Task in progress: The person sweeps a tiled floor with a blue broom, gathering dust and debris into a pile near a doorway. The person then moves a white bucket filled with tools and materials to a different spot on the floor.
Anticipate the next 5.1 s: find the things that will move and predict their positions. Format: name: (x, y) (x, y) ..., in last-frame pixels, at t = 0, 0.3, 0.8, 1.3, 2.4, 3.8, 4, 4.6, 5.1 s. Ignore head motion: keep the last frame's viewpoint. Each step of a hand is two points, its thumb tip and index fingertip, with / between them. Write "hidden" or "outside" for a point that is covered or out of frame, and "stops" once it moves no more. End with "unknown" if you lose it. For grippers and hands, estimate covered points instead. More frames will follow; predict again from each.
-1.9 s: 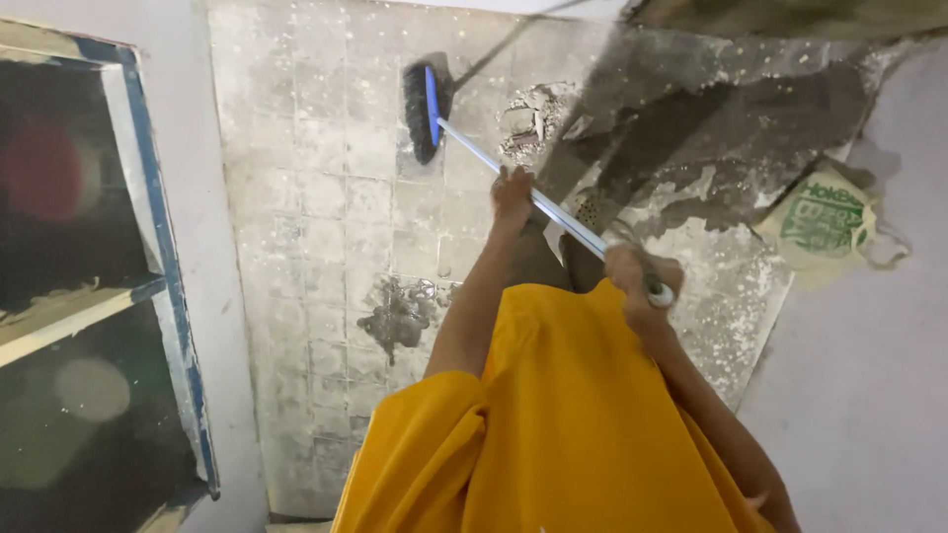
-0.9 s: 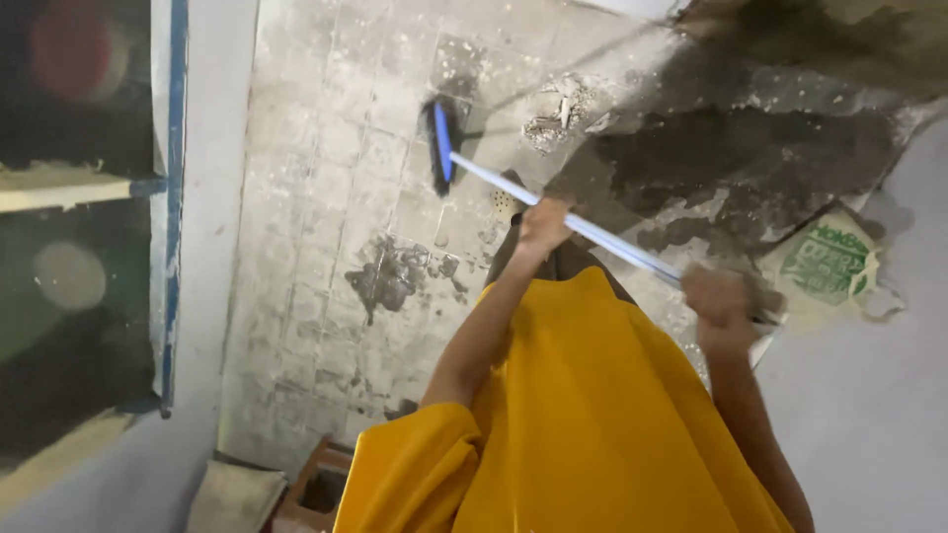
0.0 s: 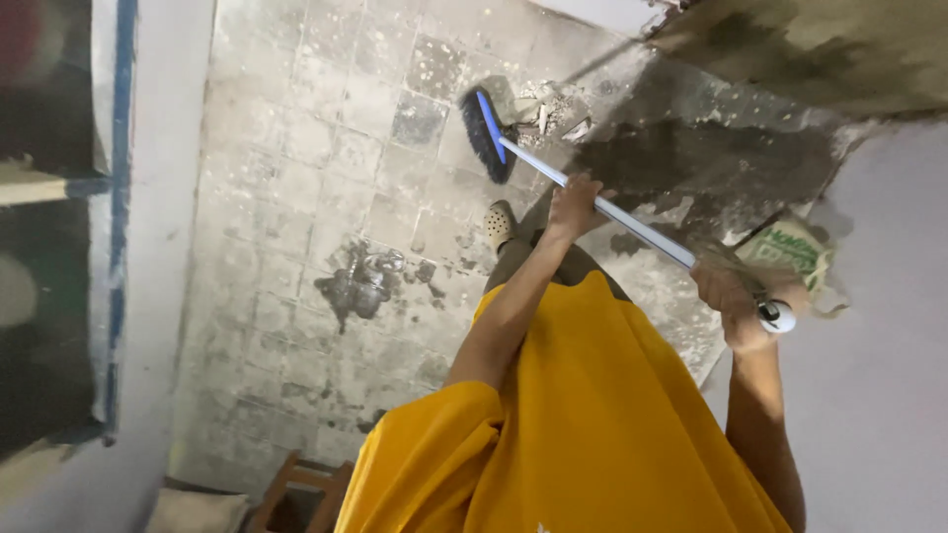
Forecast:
blue broom with long handle: (570, 185) (585, 174) (466, 170) (332, 207) (520, 183) (450, 106) (455, 129) (464, 201) (429, 119)
left hand: (612, 204)/(600, 188) (598, 207)/(601, 184) (463, 215)/(452, 212) (155, 237)/(162, 269) (469, 136)/(447, 162) (372, 68)/(349, 85) (358, 72)/(329, 92) (421, 169)/(405, 162) (346, 70)/(314, 72)
right hand: (725, 278)/(724, 306) (727, 276)/(719, 218) (564, 199)/(556, 206) (404, 180)/(394, 188) (536, 184)/(531, 186) (461, 135)/(457, 139) (469, 155)/(464, 156) (478, 209)/(474, 209) (454, 136)/(453, 136)

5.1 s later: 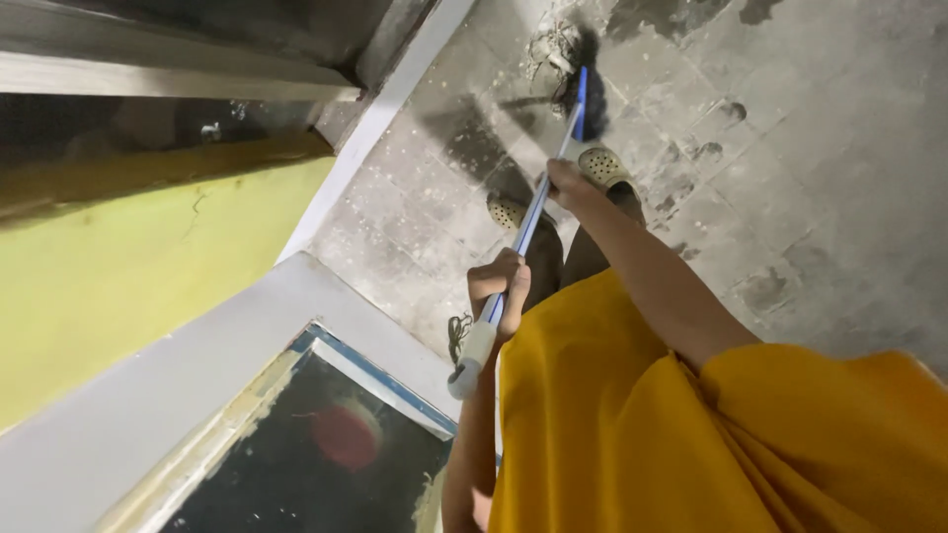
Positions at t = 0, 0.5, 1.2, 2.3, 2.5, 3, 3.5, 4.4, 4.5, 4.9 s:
blue broom with long handle: (545, 190) (577, 216) (553, 196) (580, 104) (588, 93) (589, 135) (707, 78) (907, 100) (898, 140) (840, 295)
left hand: (526, 265)/(514, 291) (517, 277)/(498, 288) (557, 245)/(532, 247) (539, 180)/(518, 185) (588, 150)/(572, 158) (643, 204)/(642, 217) (806, 279)/(742, 254) (847, 249)/(830, 249) (845, 273)/(828, 275) (897, 404)/(888, 406)
right hand: (549, 165)/(547, 165) (596, 184)/(590, 190) (556, 168)/(557, 168) (584, 92)/(598, 89) (583, 82)/(590, 76) (574, 132)/(578, 130) (694, 70)/(676, 71) (944, 83)/(910, 95) (920, 141)/(884, 148) (825, 301)/(818, 300)

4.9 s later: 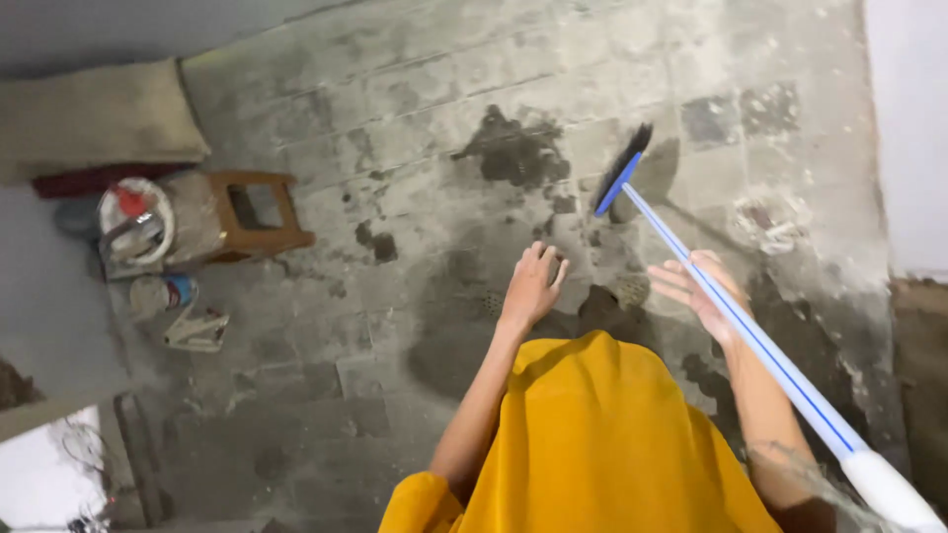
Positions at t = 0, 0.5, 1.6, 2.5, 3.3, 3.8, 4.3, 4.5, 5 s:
blue broom with long handle: (696, 271) (528, 201) (275, 58) (258, 46) outside outside outside outside (232, 13)
left hand: (565, 266)/(558, 261) (381, 245)/(376, 245) (164, 65)/(172, 76) (179, 34)/(182, 33) (271, 44)/(273, 24) (289, 62)/(293, 51) (241, 47)/(249, 35) (234, 52)/(236, 44) (315, 80)/(318, 59)
right hand: (709, 257)/(690, 258) (509, 196)/(513, 190) (288, 75)/(289, 79) (258, 70)/(274, 79) outside outside outside/(118, 2) outside outside

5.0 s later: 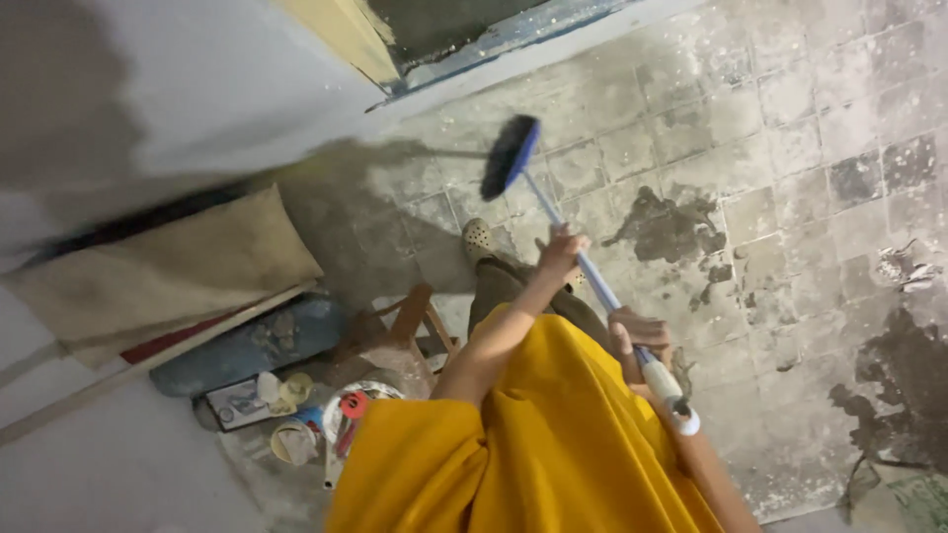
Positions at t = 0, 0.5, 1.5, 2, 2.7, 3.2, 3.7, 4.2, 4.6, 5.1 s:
blue broom with long handle: (570, 247) (632, 265) (572, 216) (508, 191) (306, 142) (296, 164) (324, 202) (411, 112) stops
white bucket filled with tools: (357, 410) (357, 410) (357, 410) (357, 410) (357, 410) (357, 410) (357, 410) (357, 410) (357, 410) (384, 388)
left hand: (585, 258)/(587, 237) (616, 265)/(613, 253) (577, 214)/(577, 204) (513, 181)/(506, 180) (354, 144)/(345, 144) (359, 175)/(335, 161) (359, 235)/(333, 227) (400, 355)/(380, 352) (455, 408)/(441, 414) (423, 403)/(415, 412)
right hand: (625, 332)/(631, 342) (816, 360)/(784, 370) (658, 264)/(685, 257) (562, 250)/(557, 214) (182, 54)/(186, 32) (198, 39)/(196, 7) (316, 131)/(299, 78) (367, 325)/(341, 307) (381, 362)/(362, 353) (374, 341)/(371, 333)

